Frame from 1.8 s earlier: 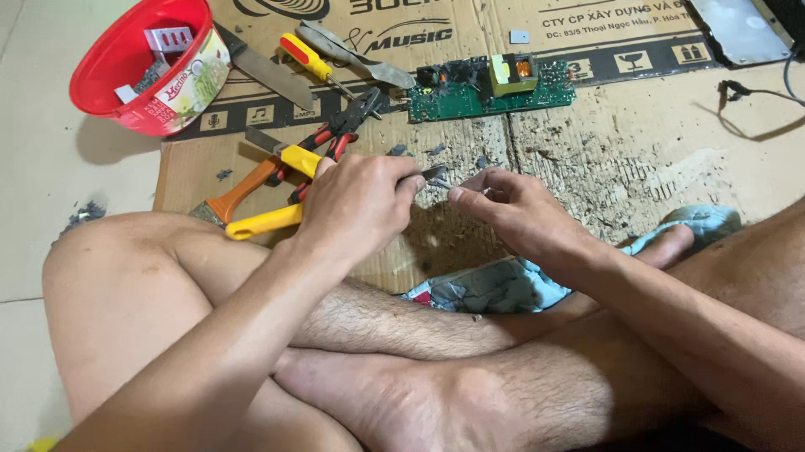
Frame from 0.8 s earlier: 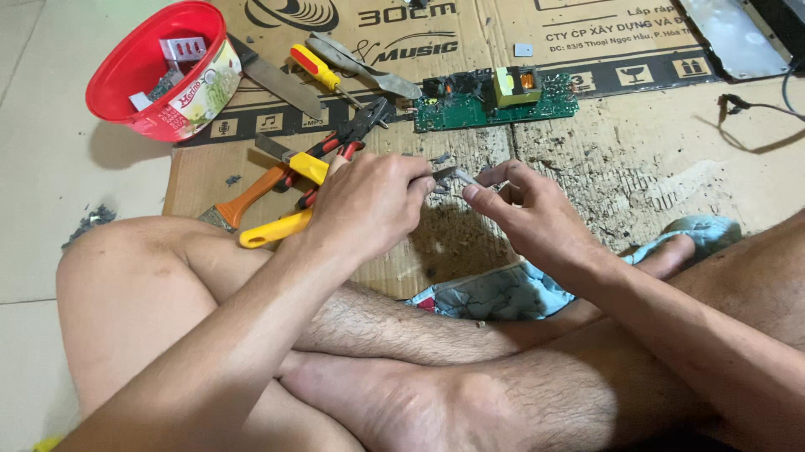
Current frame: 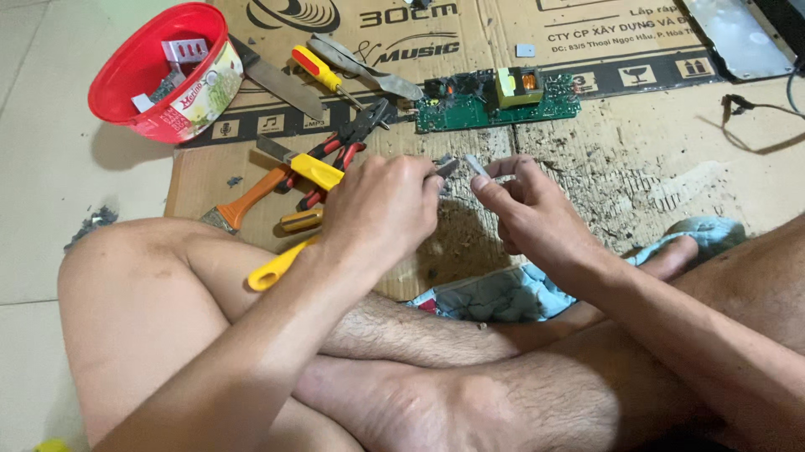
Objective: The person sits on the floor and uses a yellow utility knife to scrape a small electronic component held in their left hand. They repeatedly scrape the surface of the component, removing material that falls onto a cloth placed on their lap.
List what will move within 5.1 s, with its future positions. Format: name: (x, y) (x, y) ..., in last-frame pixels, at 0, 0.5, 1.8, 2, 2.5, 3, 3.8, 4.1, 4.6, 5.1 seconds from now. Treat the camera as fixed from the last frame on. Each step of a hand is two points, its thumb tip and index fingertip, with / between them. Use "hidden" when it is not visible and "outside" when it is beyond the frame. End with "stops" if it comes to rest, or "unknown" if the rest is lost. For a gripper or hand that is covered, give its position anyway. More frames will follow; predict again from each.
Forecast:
yellow utility knife: (297, 255) (313, 257) (328, 248) (337, 226) (338, 219) (339, 233) (343, 231) (341, 227) (353, 244) (348, 237)
small gray electronic component: (477, 167) (476, 164) (468, 201) stops
left hand: (431, 183)/(431, 190) (459, 173)/(461, 189) (442, 202)/(436, 209) (444, 190)/(449, 197) (445, 194)/(445, 204) (446, 196)/(444, 202) (454, 197)/(451, 208) (448, 200)/(449, 213) (463, 201)/(460, 214) (454, 197)/(453, 207)
right hand: (480, 179)/(485, 173) (480, 175)/(479, 175) (479, 208)/(476, 204) stops

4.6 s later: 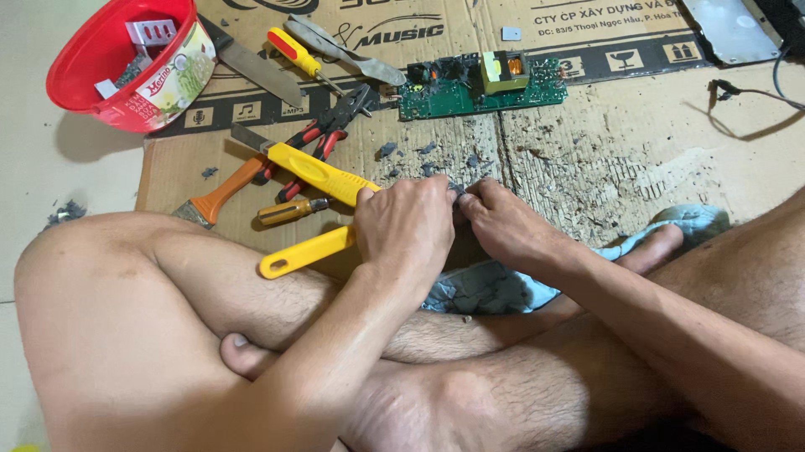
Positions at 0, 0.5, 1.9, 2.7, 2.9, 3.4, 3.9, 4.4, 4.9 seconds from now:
yellow utility knife: (335, 241) (329, 234) (324, 242) (306, 210) (306, 216) (307, 225) (306, 226) (305, 221) (307, 218)
small gray electronic component: (458, 192) (454, 194) (449, 195) (447, 199) stops
left hand: (447, 195)/(444, 208) (438, 191)/(437, 201) (423, 196)/(420, 204) (414, 198)/(417, 206) (416, 197)/(416, 204) (417, 200)/(417, 203) (419, 201)/(417, 202) stops

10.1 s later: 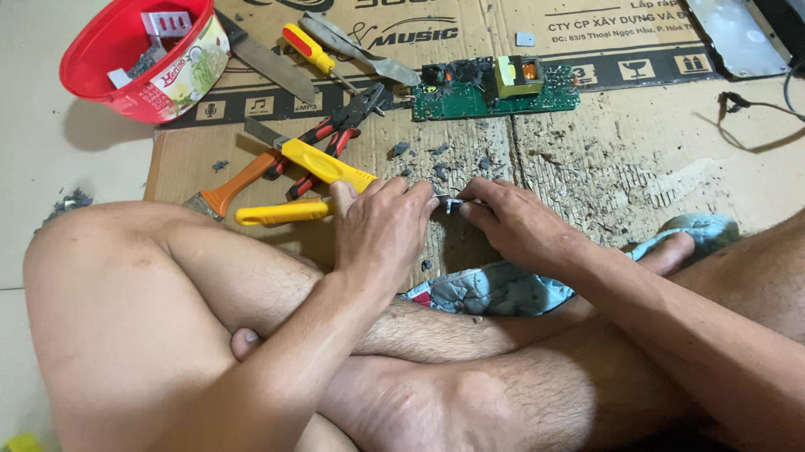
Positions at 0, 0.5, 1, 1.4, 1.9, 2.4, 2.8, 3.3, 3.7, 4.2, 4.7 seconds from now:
yellow utility knife: (318, 210) (321, 208) (319, 206) (321, 205) (311, 208) (321, 235) (319, 244) (329, 238) (337, 239) (341, 234) (325, 230)
small gray electronic component: (454, 202) (454, 203) (454, 202) (454, 203) (455, 204) (461, 205) (463, 206) (470, 204) stops
left hand: (430, 200)/(428, 203) (432, 203)/(437, 203) (431, 201)/(430, 205) (434, 206)/(432, 206) (427, 190)/(421, 201) (435, 195)/(421, 202) (434, 196)/(417, 202) (445, 202)/(434, 207) (433, 212)/(430, 210) (430, 204)/(436, 204) (442, 209)/(451, 216)
right hand: (464, 207)/(461, 203) (462, 206)/(461, 206) (464, 204)/(461, 205) (463, 206)/(460, 203) (464, 208)/(461, 203) (465, 216)/(469, 212) (462, 214)/(466, 214) (467, 216)/(467, 215) (479, 200)/(477, 211) (478, 196)/(466, 212) (479, 195)/(469, 210)

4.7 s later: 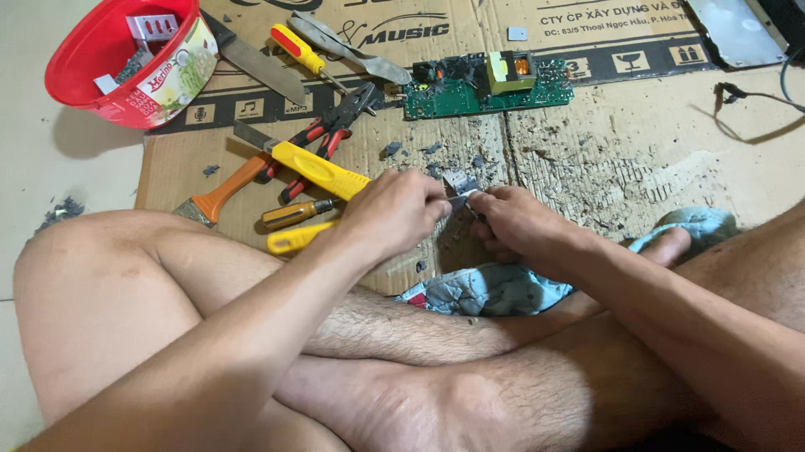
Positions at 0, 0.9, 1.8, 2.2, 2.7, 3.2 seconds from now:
yellow utility knife: (317, 232) (331, 217) (336, 230) (330, 223) (302, 243) (447, 201)
left hand: (435, 209)/(445, 215) (436, 205)/(442, 211) (427, 205)/(440, 210) (437, 201)/(442, 213) (438, 207)/(438, 225) (433, 228)/(445, 219)

